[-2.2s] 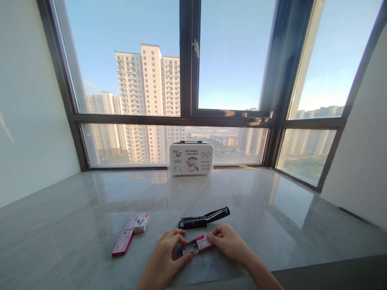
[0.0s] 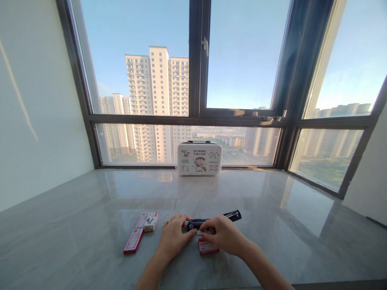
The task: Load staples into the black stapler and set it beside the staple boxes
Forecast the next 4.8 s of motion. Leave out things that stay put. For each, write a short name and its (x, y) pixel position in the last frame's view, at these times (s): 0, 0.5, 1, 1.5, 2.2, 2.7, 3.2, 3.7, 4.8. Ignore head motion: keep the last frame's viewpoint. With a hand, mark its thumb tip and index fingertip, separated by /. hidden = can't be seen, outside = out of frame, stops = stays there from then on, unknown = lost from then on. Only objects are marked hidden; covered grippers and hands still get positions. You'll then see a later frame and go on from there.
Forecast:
black stapler: (204, 222) (201, 222) (203, 224) (204, 227) (229, 228) (223, 241) (214, 241) (214, 241) (216, 238)
silver strip of staples: (201, 233) (197, 217) hidden hidden hidden hidden hidden hidden hidden
left hand: (195, 230)/(192, 222) (194, 230)/(192, 224) (195, 230)/(192, 224) (196, 232)/(193, 225) (201, 256)/(220, 247) (203, 262)/(206, 237) (206, 265)/(207, 238) (207, 271)/(207, 238) (210, 271)/(211, 236)
right hand: (203, 234)/(201, 232) (197, 222)/(197, 217) (202, 230)/(202, 225) (214, 211)/(214, 210) (219, 221)/(226, 227) (221, 230)/(220, 243) (211, 228)/(207, 233) (212, 229)/(209, 228) (212, 232)/(208, 229)

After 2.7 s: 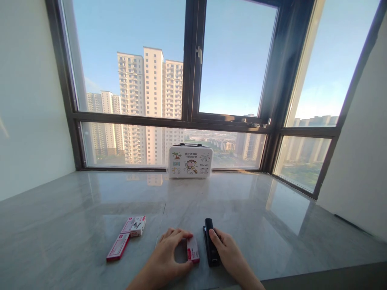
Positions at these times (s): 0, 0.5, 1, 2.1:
black stapler: (211, 242) (202, 242) (202, 242) (204, 239)
left hand: (191, 264)/(194, 238) (193, 266)/(195, 239) (194, 272)/(196, 240) (197, 272)/(199, 238)
right hand: (209, 231)/(208, 244) (200, 229)/(195, 235) (201, 231)/(197, 230) (201, 233)/(197, 231)

